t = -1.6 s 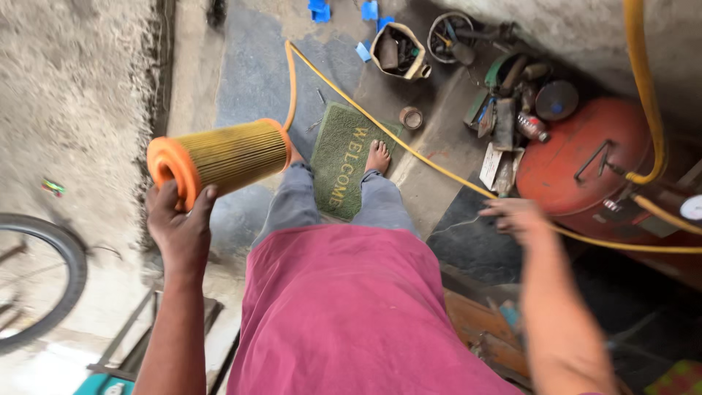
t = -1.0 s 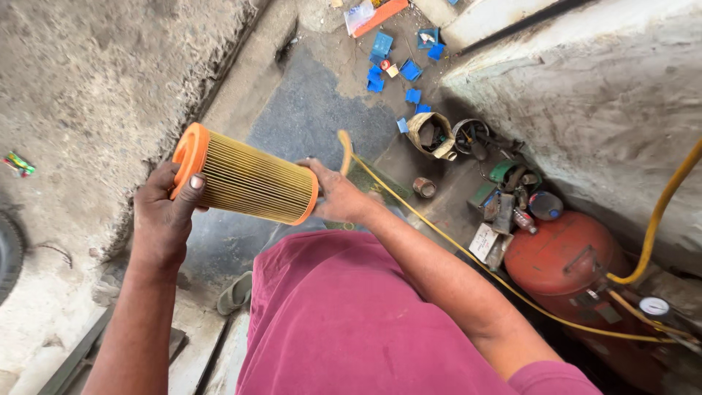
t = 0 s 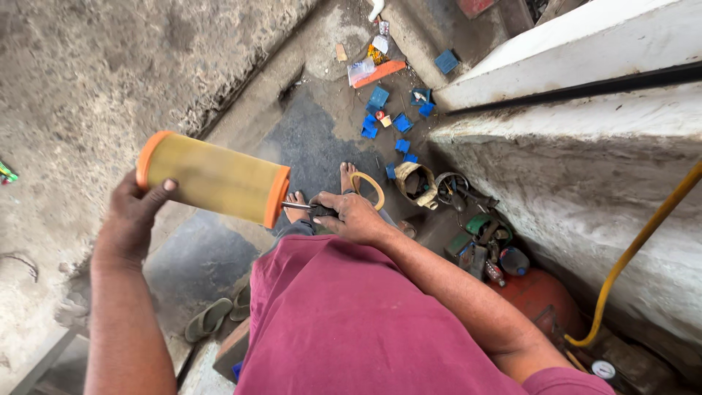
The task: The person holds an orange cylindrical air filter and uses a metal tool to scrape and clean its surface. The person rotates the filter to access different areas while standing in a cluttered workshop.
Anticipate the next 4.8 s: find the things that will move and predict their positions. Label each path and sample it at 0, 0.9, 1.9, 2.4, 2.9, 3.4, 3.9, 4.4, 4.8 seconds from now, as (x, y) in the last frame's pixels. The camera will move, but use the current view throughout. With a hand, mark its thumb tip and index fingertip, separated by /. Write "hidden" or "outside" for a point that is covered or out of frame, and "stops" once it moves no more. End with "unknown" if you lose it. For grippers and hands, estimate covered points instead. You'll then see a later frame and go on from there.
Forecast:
orange and yellow air filter: (214, 179) (241, 199) (270, 201) (276, 207) (283, 214) (225, 214) (272, 219) (246, 220) (264, 217)
air blow gun with metal nozzle: (310, 208) (333, 205) (337, 198) (335, 202) (332, 206) (329, 211) (341, 216) (331, 216) (351, 221)
left hand: (172, 184)/(167, 167) (199, 208)/(192, 201) (217, 215)/(208, 204) unknown
right hand: (319, 224)/(316, 204) (342, 217)/(332, 200) (333, 204)/(326, 188) (329, 214)/(328, 201) unknown

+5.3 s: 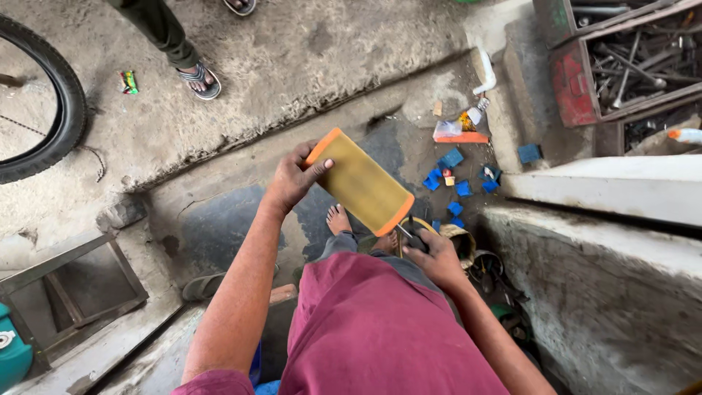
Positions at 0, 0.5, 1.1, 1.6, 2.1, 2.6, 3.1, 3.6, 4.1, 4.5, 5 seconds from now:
orange and yellow air filter: (361, 182) (374, 184) (388, 199) (401, 199) (387, 182) (396, 198) (399, 199) (392, 191) (385, 199) (401, 202) (400, 194)
air blow gun with metal nozzle: (414, 239) (427, 253) (434, 256) (436, 247) (438, 261) (433, 255) (435, 247) (444, 264) (430, 248) (445, 267) (441, 248)
yellow air hose: (423, 224) (427, 231) (443, 237) (446, 234) (445, 234) (444, 238) (442, 234) (433, 238) (435, 234) (426, 235) (417, 237)
left hand: (331, 170)/(323, 157) (350, 169)/(341, 152) (366, 183)/(359, 173) (374, 181)/(370, 167) (367, 152)/(355, 147) (373, 168)/(372, 163) (375, 173)/(371, 166) (364, 159)/(359, 160) (360, 183)/(357, 172) (373, 166)/(367, 154) (378, 179)/(367, 165)
right hand: (407, 258)/(412, 249) (425, 266)/(430, 262) (429, 268)/(435, 268) (429, 258)/(433, 251) (434, 271)/(438, 267) (427, 268)/(434, 266) (428, 258)/(431, 250) (441, 281)/(443, 278) (424, 261)/(430, 259) (430, 264)/(433, 256) (431, 260)/(435, 252)

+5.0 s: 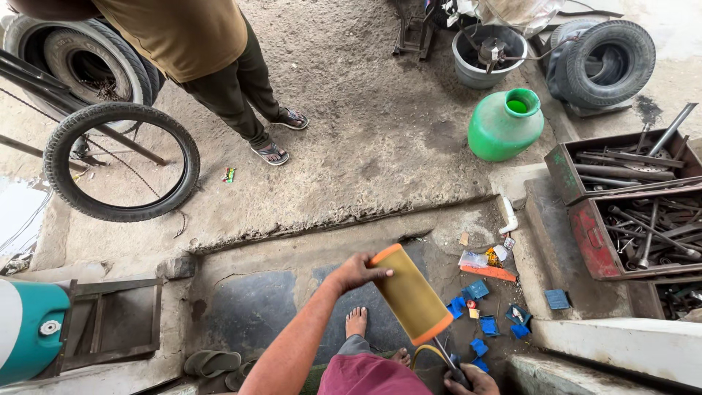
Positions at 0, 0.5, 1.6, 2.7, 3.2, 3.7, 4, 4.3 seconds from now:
orange and yellow air filter: (411, 294) (422, 321) (406, 286) (409, 308) (398, 279) (400, 284) (387, 218) (400, 208)
air blow gun with metal nozzle: (452, 366) (449, 373) (453, 361) hidden (444, 356) (428, 336) (441, 308) (451, 275)
yellow air hose: (428, 349) hidden (429, 346) hidden (447, 342) (440, 330) (435, 323) (433, 319)
left hand: (392, 275)/(386, 263) (402, 287)/(399, 278) (387, 265)/(380, 254) (394, 285)/(395, 269) (385, 258)/(376, 246) (388, 254)/(383, 251) (399, 205)/(378, 190) (417, 208)/(410, 171)
right hand: (440, 378)/(445, 371) (436, 374)/(439, 360) (447, 377)/(450, 369) (463, 358)/(468, 352) (442, 378)/(449, 375) (420, 344)/(423, 338) (443, 323)/(455, 316) (448, 297)/(451, 296)

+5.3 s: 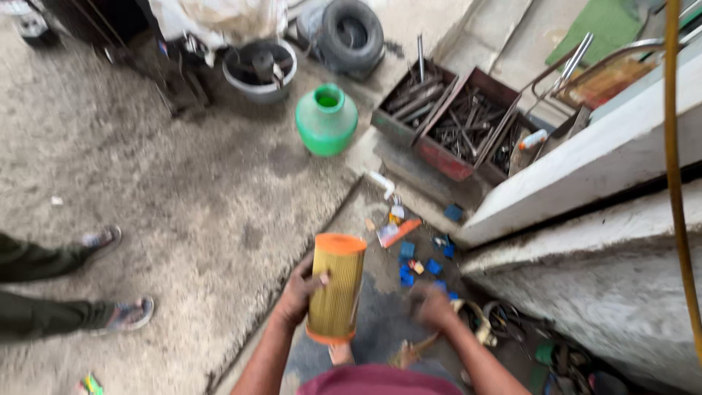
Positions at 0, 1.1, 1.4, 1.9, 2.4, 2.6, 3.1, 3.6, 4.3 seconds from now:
orange and yellow air filter: (336, 290) (334, 285) (326, 288) (336, 295) (335, 297) (335, 301) (336, 297) (339, 300) (338, 308)
air blow gun with metal nozzle: (415, 302) (389, 354) (383, 372) (380, 371) (386, 375) (399, 340) (400, 338) (404, 334) (410, 312)
yellow air hose: (417, 349) (404, 354) (467, 392) (458, 383) (458, 383) (412, 356) stops
left hand: (330, 270)/(330, 245) (312, 276)/(330, 256) (309, 278)/(325, 257) (316, 279)/(332, 258) (315, 280)/(332, 263) (316, 283)/(333, 264) (315, 281)/(333, 260) (320, 281)/(336, 259) (330, 292)/(341, 267)
right hand: (410, 316)/(407, 305) (405, 328)/(403, 320) (410, 344)/(401, 320) (406, 348)/(402, 324) (407, 357)/(407, 332) (403, 328)/(407, 328) (401, 333)/(406, 329) (404, 335)/(405, 328) (412, 341)/(408, 331)

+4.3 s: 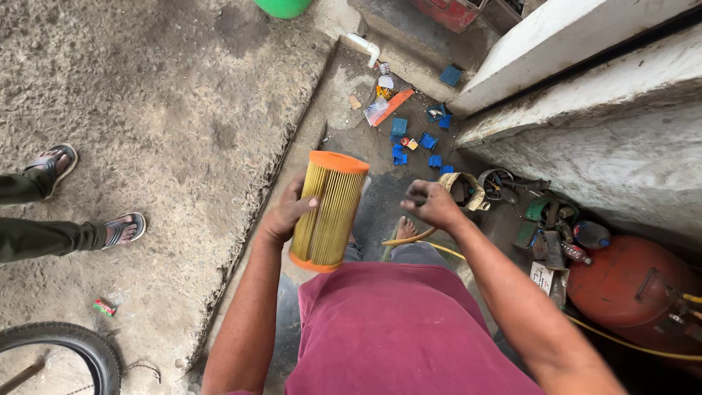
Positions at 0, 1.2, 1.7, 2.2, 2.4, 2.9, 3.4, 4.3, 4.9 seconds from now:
orange and yellow air filter: (328, 211) (322, 204) (316, 201) (318, 203) (322, 197) (320, 194) (321, 203) (326, 213) (331, 204)
air blow gun with metal nozzle: (406, 197) (385, 252) (383, 254) (382, 261) (383, 273) (385, 270) (383, 268) (402, 198) (388, 251)
yellow air hose: (410, 239) (605, 333) (601, 330) (591, 328) (605, 330) (610, 331) (613, 333) (414, 241) (598, 321)
left hand: (314, 198)/(322, 167) (295, 193)/(318, 165) (289, 185)/(317, 166) (286, 184)/(320, 165) (292, 185)/(316, 164) (293, 184)/(320, 166) (297, 185)/(318, 164) (304, 188)/(321, 161) (311, 182)/(330, 157)
right hand: (411, 224)/(405, 216) (406, 236)/(403, 229) (406, 236)/(404, 228) (405, 241)/(402, 234) (405, 245)/(401, 231) (413, 242)/(407, 231) (401, 244)/(401, 231) (411, 234)/(400, 220) (403, 238)/(402, 227)

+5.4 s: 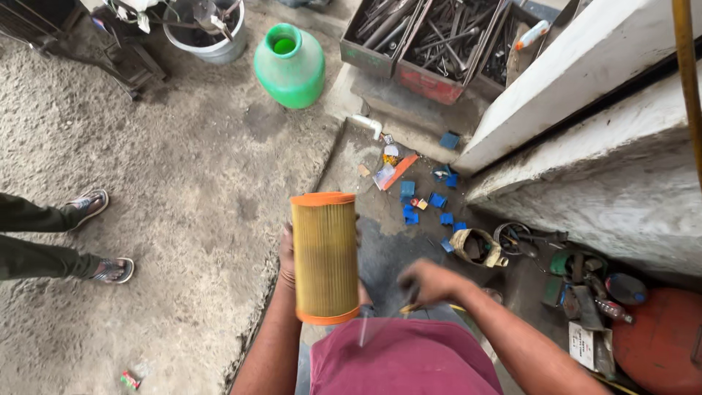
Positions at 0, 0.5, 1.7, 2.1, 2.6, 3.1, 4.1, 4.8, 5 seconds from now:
orange and yellow air filter: (326, 258) (337, 262) (400, 292) (373, 253) (355, 295) (342, 279) (329, 298) (295, 292) (288, 287)
air blow gun with metal nozzle: (397, 305) (414, 281) (452, 311) (437, 264) (425, 304) (416, 304) (390, 305) (375, 313) (375, 310)
yellow air hose: (410, 308) (422, 303) (440, 316) (446, 288) (464, 273) (449, 277) (426, 294) (416, 290) (416, 293)
left hand: (284, 228)/(332, 210) (318, 230)/(333, 219) (364, 262)/(358, 233) (353, 252)/(307, 245) (308, 275)/(308, 291) (304, 274)/(304, 273) (302, 311)/(291, 287) (262, 285)/(257, 278) (248, 275)/(250, 274)
right hand: (410, 292)/(408, 289) (414, 284)/(419, 281) (467, 298)/(464, 291) (433, 277)/(443, 272) (431, 320)/(428, 308) (416, 317)/(416, 303) (383, 319)/(380, 307) (381, 330)/(383, 321) (381, 327)/(382, 321)

